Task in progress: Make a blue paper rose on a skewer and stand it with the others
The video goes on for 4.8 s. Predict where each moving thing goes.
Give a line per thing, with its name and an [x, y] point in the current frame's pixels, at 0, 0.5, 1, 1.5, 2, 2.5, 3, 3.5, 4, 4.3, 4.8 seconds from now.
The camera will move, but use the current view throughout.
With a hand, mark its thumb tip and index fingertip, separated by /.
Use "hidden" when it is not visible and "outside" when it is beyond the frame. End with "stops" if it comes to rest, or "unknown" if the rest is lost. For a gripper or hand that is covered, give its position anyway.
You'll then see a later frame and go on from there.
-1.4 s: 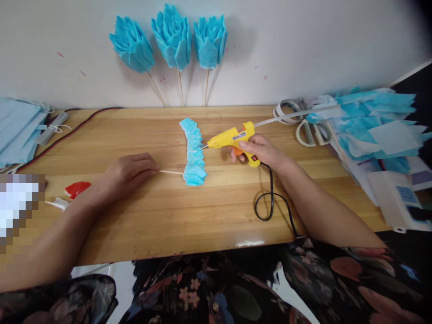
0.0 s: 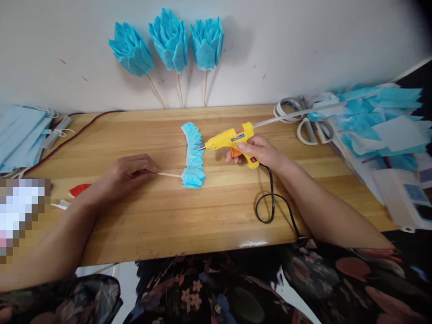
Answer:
yellow hot glue gun: [234, 137] [228, 142] [226, 142] [224, 144] [223, 143] [222, 144] [227, 143] [227, 144] [232, 134] [226, 138] [224, 140]
right hand: [235, 146]/[233, 160] [228, 152]/[223, 162] [226, 153]/[226, 164] [223, 154]/[226, 167] [221, 155]/[226, 167] [220, 155]/[227, 167] [224, 155]/[234, 166] [225, 155]/[235, 166] [231, 142]/[233, 158] [224, 147]/[228, 162] [221, 150]/[229, 164]

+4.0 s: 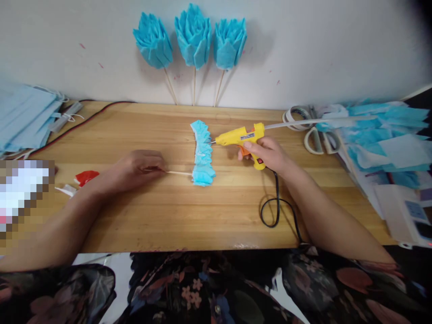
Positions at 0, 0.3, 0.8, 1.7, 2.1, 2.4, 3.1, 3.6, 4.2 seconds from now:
yellow hot glue gun: [244, 135] [236, 139] [234, 141] [239, 138] [239, 139] [238, 141] [252, 130] stops
right hand: [242, 143]/[241, 160] [234, 147]/[235, 163] [231, 149]/[236, 165] [235, 149]/[242, 164] [235, 149]/[242, 164] [235, 152]/[244, 165] [250, 137]/[245, 155] [252, 131]/[243, 147] [252, 131]/[244, 147]

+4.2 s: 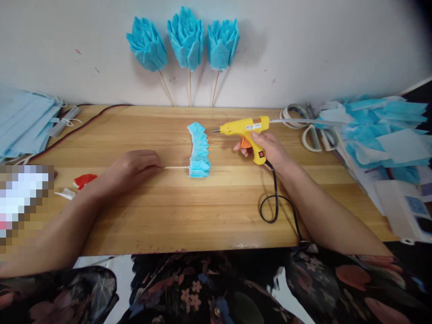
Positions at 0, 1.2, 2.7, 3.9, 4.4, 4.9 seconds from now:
yellow hot glue gun: [248, 126] [249, 126] [250, 125] [237, 143] [238, 143] [236, 152]
blue paper petal strip on a skewer: [198, 159] [198, 162] [198, 172] [197, 180] [198, 180] [201, 180]
left hand: [161, 167]/[162, 172] [162, 165]/[162, 170] [162, 169]/[164, 172] [162, 172]/[161, 178] [162, 174]/[162, 179] [164, 182]/[162, 186]
right hand: [248, 131]/[241, 147] [249, 131]/[239, 144] [251, 130]/[240, 147] [236, 156]/[234, 161] [237, 154]/[233, 164] [237, 165]/[234, 172]

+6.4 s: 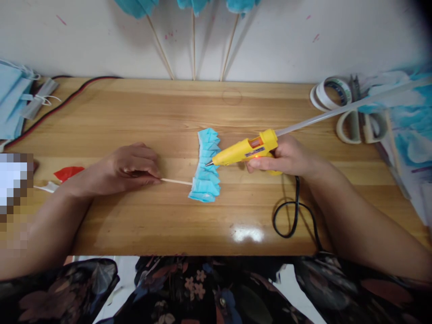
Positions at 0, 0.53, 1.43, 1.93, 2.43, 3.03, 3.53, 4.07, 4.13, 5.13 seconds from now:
yellow hot glue gun: [250, 148] [255, 147] [253, 140] [249, 142] [249, 141] [256, 140] [258, 139] [272, 129] [266, 130] [250, 138]
right hand: [246, 166]/[251, 168] [252, 166]/[256, 167] [250, 155]/[249, 164] [245, 158]/[250, 166] [245, 158]/[251, 166] [252, 157]/[256, 163] [253, 158]/[259, 162] [270, 146]/[259, 152] [267, 144]/[256, 151] [245, 152]/[249, 162]

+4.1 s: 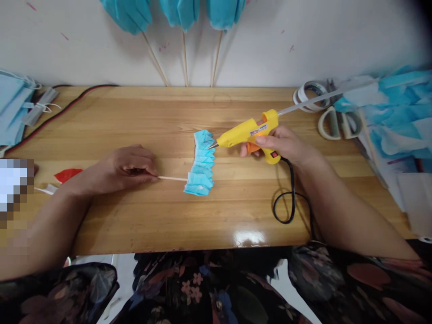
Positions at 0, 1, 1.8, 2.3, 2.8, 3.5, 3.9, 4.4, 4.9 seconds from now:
yellow hot glue gun: [252, 129] [239, 136] [244, 135] [247, 134] [258, 130] [263, 117] stops
blue paper petal strip on a skewer: [200, 171] [201, 172] [201, 172] [201, 171] [201, 171] [202, 162] [203, 162] [197, 174] [195, 177]
left hand: [157, 176]/[155, 182] [158, 175]/[156, 181] [157, 176]/[155, 182] [158, 176]/[155, 181] [157, 176]/[155, 181] [155, 165]/[159, 168] [162, 164]/[161, 167] [153, 169]/[157, 173] [152, 172]/[156, 175]
right hand: [253, 141]/[246, 149] [235, 149]/[240, 159] [241, 149]/[248, 159] [244, 149]/[251, 159] [255, 143]/[252, 151] [265, 125]/[252, 141] stops

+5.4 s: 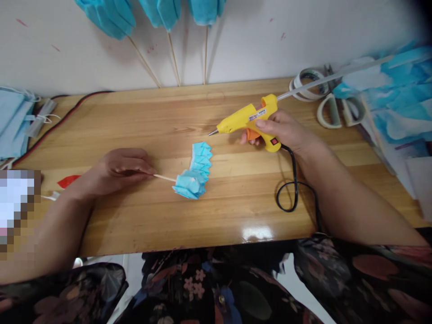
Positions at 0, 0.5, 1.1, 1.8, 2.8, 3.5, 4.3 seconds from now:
yellow hot glue gun: [252, 113] [252, 114] [251, 114] [251, 114] [250, 115] [235, 135] [233, 136]
right hand: [253, 123]/[247, 141] [253, 124]/[248, 141] [252, 124]/[247, 142] [252, 125]/[248, 142] [250, 126]/[246, 144] [234, 149]/[239, 159] [231, 150]/[239, 159]

